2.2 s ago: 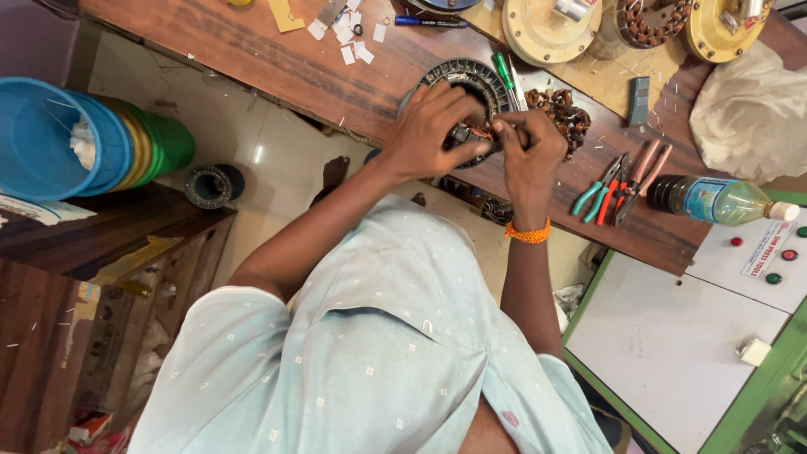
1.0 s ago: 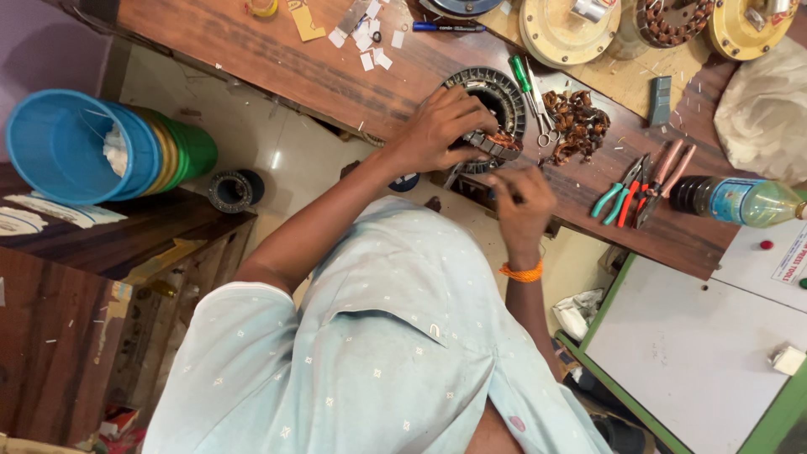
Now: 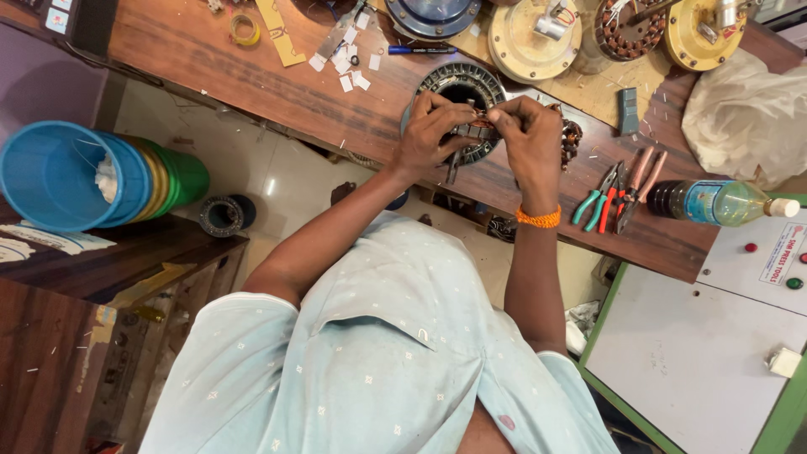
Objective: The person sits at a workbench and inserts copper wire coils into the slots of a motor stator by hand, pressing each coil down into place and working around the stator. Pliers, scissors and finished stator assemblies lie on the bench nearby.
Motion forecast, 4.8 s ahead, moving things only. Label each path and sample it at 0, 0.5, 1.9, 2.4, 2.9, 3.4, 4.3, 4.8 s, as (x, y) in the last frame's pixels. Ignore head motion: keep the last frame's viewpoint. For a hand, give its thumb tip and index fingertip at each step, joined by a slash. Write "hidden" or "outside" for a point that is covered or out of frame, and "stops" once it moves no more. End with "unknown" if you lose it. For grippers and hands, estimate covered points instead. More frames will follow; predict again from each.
left hand: (481, 141)/(479, 112) (496, 107)/(494, 94) (474, 148)/(472, 121) (491, 116)/(487, 111) (472, 129)/(473, 121) (467, 149)/(463, 122) (471, 127)/(479, 123) (475, 154)/(466, 121)
right hand: (489, 111)/(492, 116) (494, 85)/(508, 87) (496, 116)/(503, 121) (495, 99)/(506, 101) (454, 159)/(459, 160) (504, 154)/(508, 156) (479, 125)/(487, 124) (464, 169)/(470, 170)

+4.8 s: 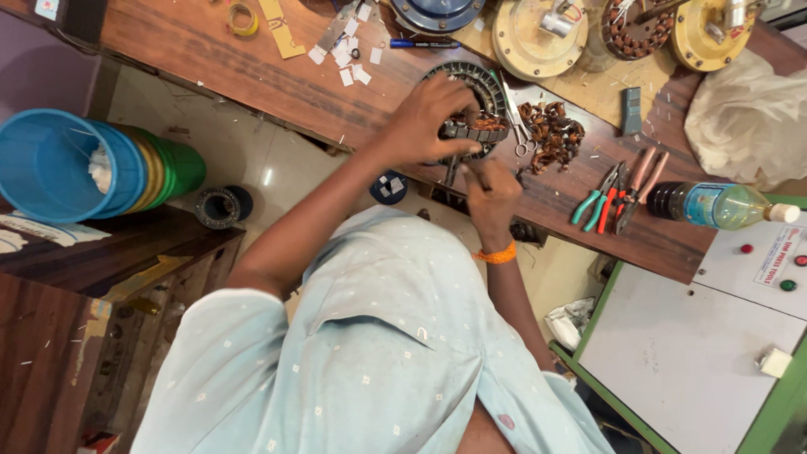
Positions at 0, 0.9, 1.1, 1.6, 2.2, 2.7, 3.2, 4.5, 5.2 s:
left hand: (476, 151)/(467, 117) (477, 145)/(468, 116) (475, 145)/(465, 117) (486, 117)/(478, 95) (473, 126)/(476, 122) (476, 156)/(478, 120) (487, 142)/(472, 118) (478, 155)/(473, 121) (475, 151)/(471, 119)
right hand: (464, 165)/(471, 166) (501, 123)/(510, 126) (496, 116)/(508, 122) (486, 94)/(496, 94) (472, 147)/(478, 151) (491, 164)/(492, 163) (500, 114)/(506, 115) (493, 170)/(495, 167) (504, 121)/(508, 125)

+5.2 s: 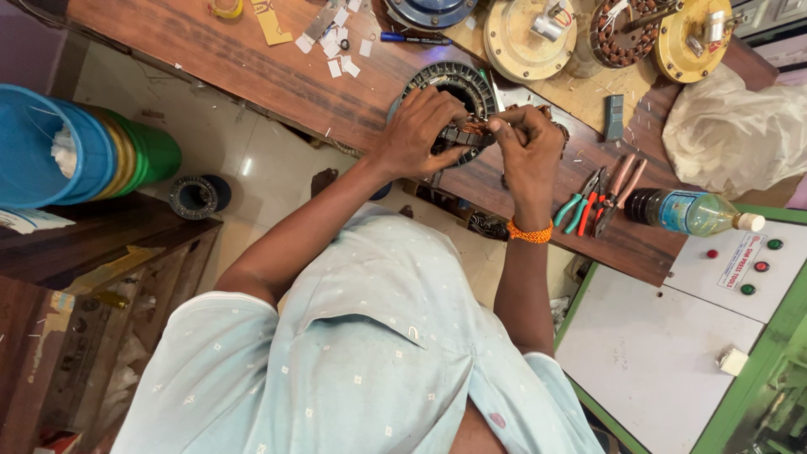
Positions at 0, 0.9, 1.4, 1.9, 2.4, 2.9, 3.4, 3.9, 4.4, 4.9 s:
left hand: (463, 149)/(460, 116) (456, 126)/(462, 121) (462, 154)/(460, 121) (472, 149)/(456, 119) (482, 110)/(477, 109) (465, 126)/(472, 122) (464, 157)/(463, 122) (463, 152)/(460, 120) (479, 122)/(478, 112) (455, 129)/(458, 123)
right hand: (492, 120)/(496, 124) (452, 149)/(462, 148) (494, 167)/(495, 169) (488, 116)/(495, 123) (486, 107)/(494, 110) (470, 142)/(477, 140) (461, 178)/(468, 177) (486, 127)/(492, 133) (488, 104)/(494, 107) (443, 158)/(448, 156)

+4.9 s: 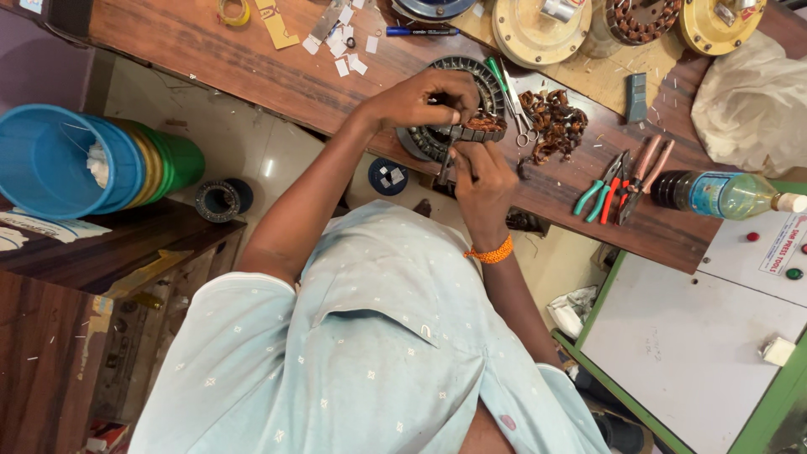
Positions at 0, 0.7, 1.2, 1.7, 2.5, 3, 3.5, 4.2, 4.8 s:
left hand: (465, 122)/(469, 115) (474, 148)/(464, 113) (489, 124)/(470, 103) (457, 123)/(464, 121) (470, 151)/(470, 118) (488, 113)/(483, 105) (460, 125)/(468, 122) (468, 153)/(458, 122) (482, 117)/(479, 111)
right hand: (456, 152)/(461, 149) (497, 126)/(507, 128) (489, 107)/(497, 109) (463, 145)/(474, 144) (501, 137)/(503, 134) (497, 97)/(508, 97) (455, 155)/(461, 153) (494, 140)/(502, 143) (493, 102)/(502, 102)

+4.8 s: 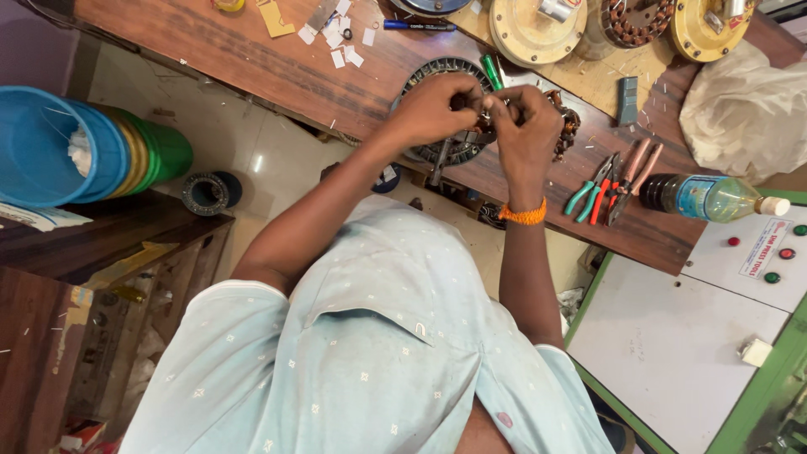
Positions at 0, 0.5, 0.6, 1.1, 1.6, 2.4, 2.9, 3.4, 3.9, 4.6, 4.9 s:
small stator with copper coils and shaft: (458, 129) (460, 133) (461, 136) (468, 136) (460, 131) (458, 130) (460, 135) (458, 135) (462, 140) stops
left hand: (477, 114)/(475, 108) (453, 120)/(459, 121) (457, 123)/(458, 120) (465, 154)/(457, 119) (480, 133)/(457, 115) (467, 111)/(464, 110) (484, 111)/(487, 105) (476, 110)/(477, 108) (460, 128)/(464, 127) (463, 163)/(474, 132) (462, 159)/(470, 131)
right hand: (489, 100)/(498, 99) (451, 151)/(458, 149) (443, 158)/(449, 157) (498, 157)/(502, 158) (488, 113)/(495, 116) (487, 136)/(493, 137) (493, 134)/(497, 137) (479, 151)/(485, 148) (449, 167)/(451, 169) (489, 179)/(491, 174) (489, 148)/(492, 152)

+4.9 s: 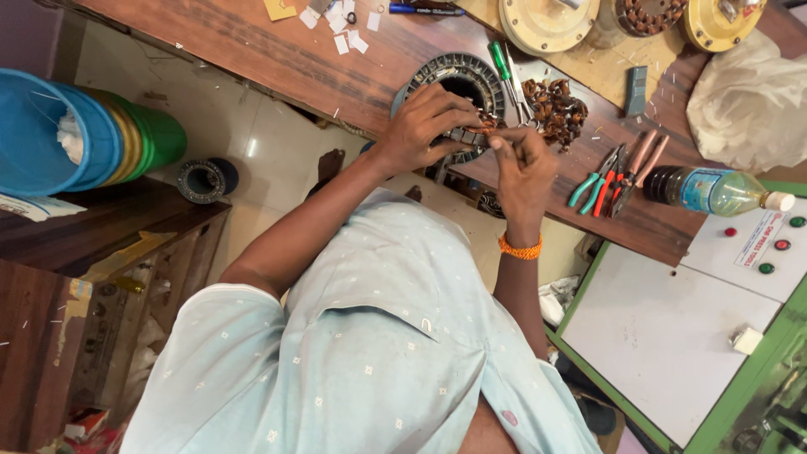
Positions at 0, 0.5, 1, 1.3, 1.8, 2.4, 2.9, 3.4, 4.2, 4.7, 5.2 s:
left hand: (467, 148)/(475, 120) (484, 118)/(483, 94) (459, 128)/(464, 124) (457, 155)/(454, 125) (470, 151)/(459, 119) (468, 145)/(462, 115) (482, 116)/(468, 87) (491, 106)/(494, 100) (473, 154)/(470, 119) (467, 145)/(471, 113) (469, 115)/(472, 111)
right hand: (495, 137)/(497, 141) (494, 97)/(505, 101) (454, 152)/(462, 150) (453, 164)/(458, 162) (488, 141)/(495, 140) (492, 122)/(494, 129) (492, 91)/(495, 84) (497, 94)/(507, 99) (481, 162)/(483, 159) (495, 117)/(501, 113) (483, 113)/(493, 112)

